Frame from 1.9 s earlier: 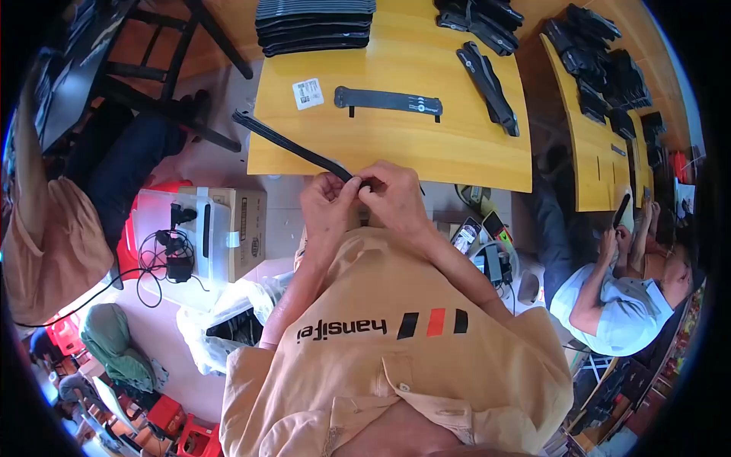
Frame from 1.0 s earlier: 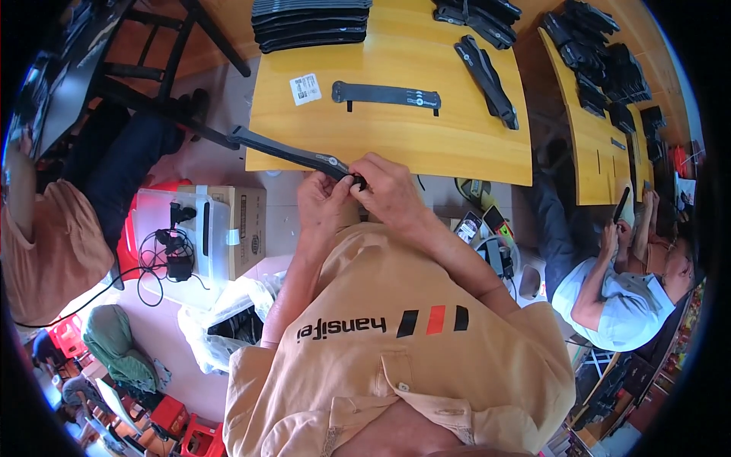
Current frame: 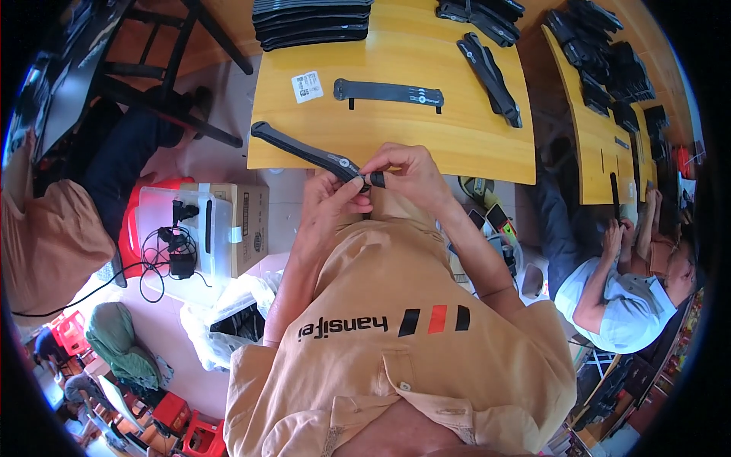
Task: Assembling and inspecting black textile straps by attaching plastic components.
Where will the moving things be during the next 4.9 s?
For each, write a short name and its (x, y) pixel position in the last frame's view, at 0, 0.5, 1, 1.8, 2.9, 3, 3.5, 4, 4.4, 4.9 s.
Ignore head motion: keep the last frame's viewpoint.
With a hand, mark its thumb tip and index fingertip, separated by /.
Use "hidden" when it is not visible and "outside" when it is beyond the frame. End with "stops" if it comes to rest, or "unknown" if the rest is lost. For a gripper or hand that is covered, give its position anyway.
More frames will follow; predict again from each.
thin stack of black straps: (311, 153) (315, 149) (325, 144) (345, 180) (269, 152) (276, 134) (278, 118) stops
black strap with white logo: hidden hidden hidden hidden (562, 109) (546, 108) (503, 129) (415, 164) (387, 124) (389, 106)
left hand: (357, 179)/(363, 179) (362, 176)/(365, 180) (356, 183)/(361, 192) (353, 202)/(356, 226) (256, 197)/(266, 211) (273, 167)/(286, 182) (260, 164)/(274, 180) (396, 187)/(395, 182) (345, 124)/(344, 127) (340, 102)/(336, 101)
right hand: (373, 181)/(363, 170) (392, 175)/(375, 168) (372, 185)/(370, 181) (371, 194)/(381, 213) (620, 138)/(602, 146) (583, 146)/(578, 165) (556, 138)/(547, 120) (471, 160)/(455, 139) (445, 131)/(439, 128) (442, 115)/(438, 107)

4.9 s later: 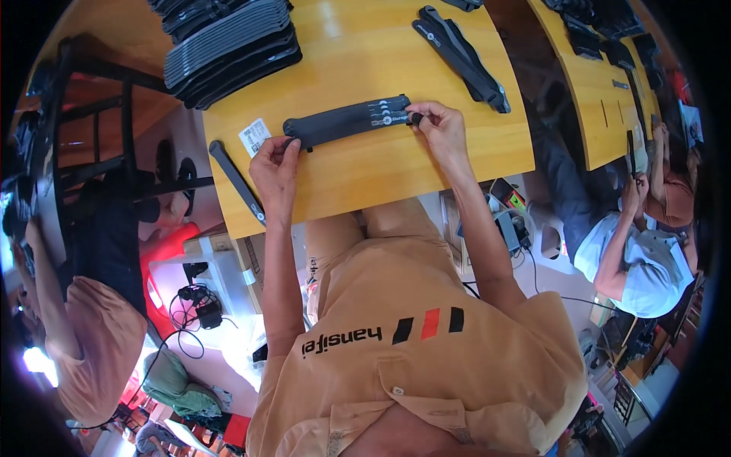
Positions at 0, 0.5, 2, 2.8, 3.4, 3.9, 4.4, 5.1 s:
left hand: (296, 142)/(292, 140) (297, 142)/(292, 143) (297, 140)/(292, 144) (296, 139)/(292, 143) (295, 136)/(291, 142) (294, 134)/(281, 140) (284, 141)/(278, 137) (369, 158)/(344, 118)
right hand: (414, 118)/(406, 109) (417, 119)/(414, 110) (417, 120)/(414, 113) (415, 120)/(414, 112) (414, 119)/(414, 111) (414, 115)/(413, 110) (428, 115)/(425, 108) (396, 147)/(395, 111)

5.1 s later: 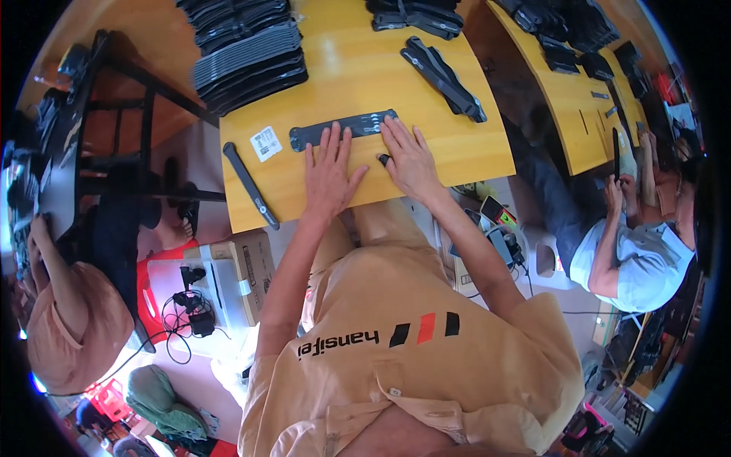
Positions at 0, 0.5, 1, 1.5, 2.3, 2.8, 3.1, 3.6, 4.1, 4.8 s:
thin stack of black straps: (250, 185) (250, 185) (252, 189) (282, 188) (271, 183) (269, 185) (278, 177) (279, 197) (268, 205) (263, 209)
left hand: (364, 166)/(344, 130) (254, 201)/(245, 204) (272, 220)/(264, 219) (293, 221)/(300, 210) (313, 214)/(305, 203) (311, 212)/(307, 205) (312, 212)/(314, 212) (310, 219)/(316, 230) (311, 217)/(315, 234) (310, 220)/(312, 236)
right hand: (388, 157)/(387, 124) (378, 175)/(368, 155) (294, 223)/(273, 207) (328, 225)/(305, 212) (348, 226)/(329, 216) (341, 226)/(326, 213) (335, 227)/(325, 214) (325, 228)/(319, 218) (325, 220)/(318, 213) (320, 230)/(314, 221)

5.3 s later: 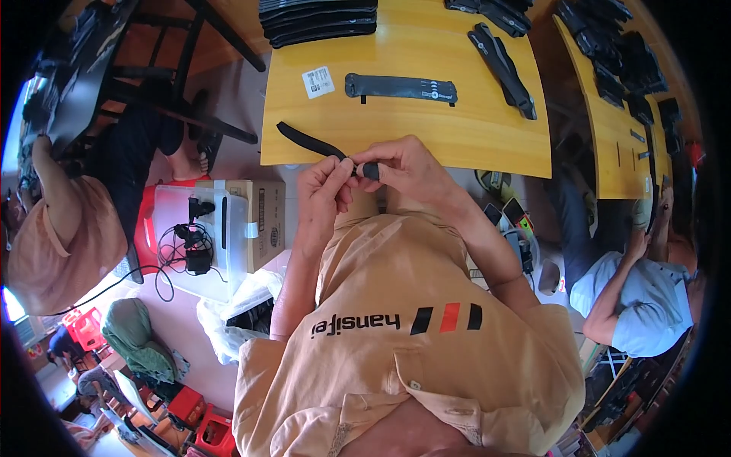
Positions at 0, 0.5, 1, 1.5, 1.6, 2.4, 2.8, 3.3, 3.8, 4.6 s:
thin stack of black straps: (315, 145) (311, 140) (307, 143) (326, 138) (324, 145) (350, 151) (355, 153) (374, 173) (257, 161) (295, 111)
black strap with white logo: hidden hidden hidden hidden hidden hidden hidden hidden (528, 161) (482, 178)
left hand: (347, 159)/(350, 185) (350, 161)/(350, 188) (353, 161)/(351, 187) (348, 163)/(348, 188) (346, 173)/(345, 197) (352, 172)/(355, 199) (337, 175)/(341, 210) (317, 194)/(304, 229) (207, 197)/(211, 225) (284, 163)/(284, 160)
right hand: (372, 166)/(352, 159) (367, 166)/(352, 159) (368, 170)/(355, 164) (365, 168)/(363, 171) (369, 179)/(363, 183) (371, 171)/(375, 193) (370, 164)/(377, 192) (422, 147)/(414, 167) (561, 138)/(555, 155) (529, 186)/(511, 167)

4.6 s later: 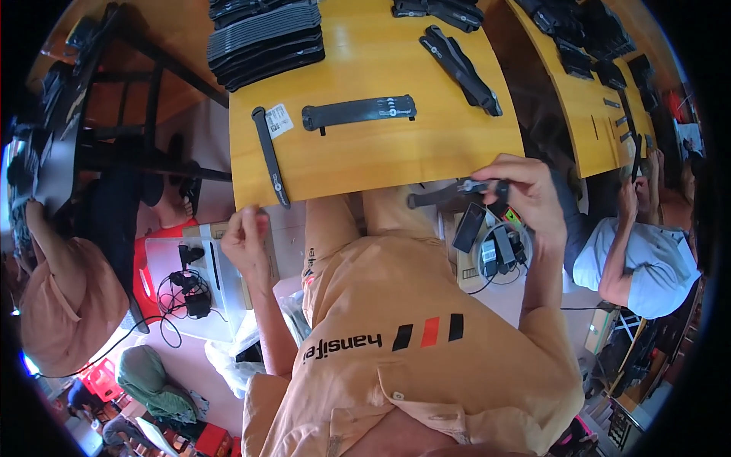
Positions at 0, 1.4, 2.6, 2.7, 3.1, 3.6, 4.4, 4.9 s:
black strap with white logo: (449, 193) (363, 126) stops
left hand: (258, 207)/(258, 202) (312, 131)/(310, 133) (310, 130)/(306, 135) (310, 130)/(306, 135) (311, 130)/(307, 134) (311, 130)/(307, 134) (312, 128)/(306, 132) (311, 128)/(299, 126)
right hand: (499, 192)/(477, 177) (425, 127)/(416, 116) (422, 122)/(421, 112) stops

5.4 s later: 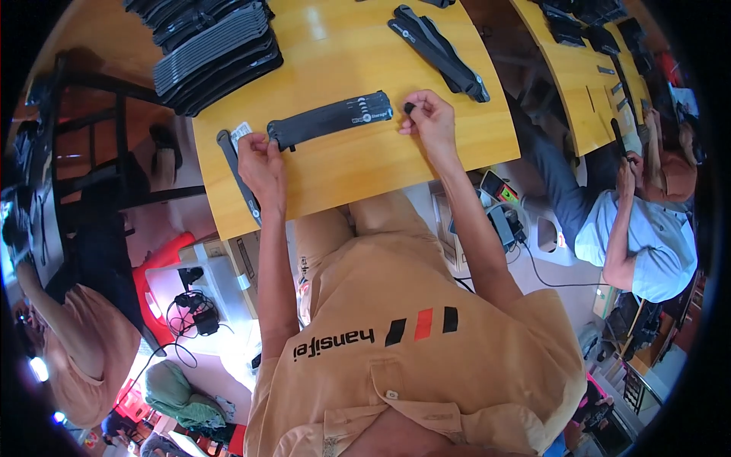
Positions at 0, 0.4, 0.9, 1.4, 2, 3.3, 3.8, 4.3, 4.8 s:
thin stack of black straps: (239, 175) (239, 175) (245, 176) (254, 207) (248, 217) (246, 212) (262, 204) stops
left hand: (273, 142)/(264, 140) (349, 153)/(318, 116) (266, 209)/(235, 202) (276, 225)/(270, 216) (279, 239)/(285, 223) (300, 225)/(302, 211) (298, 223)/(306, 227) (299, 222)/(303, 233) (293, 228)/(300, 238)
right hand: (407, 111)/(404, 103) (374, 142)/(373, 102) (388, 147)/(377, 125) (305, 245)/(278, 237) (317, 239)/(293, 238) (329, 229)/(319, 220) (312, 231)/(308, 221) (312, 219)/(307, 212) (314, 221)/(304, 217)

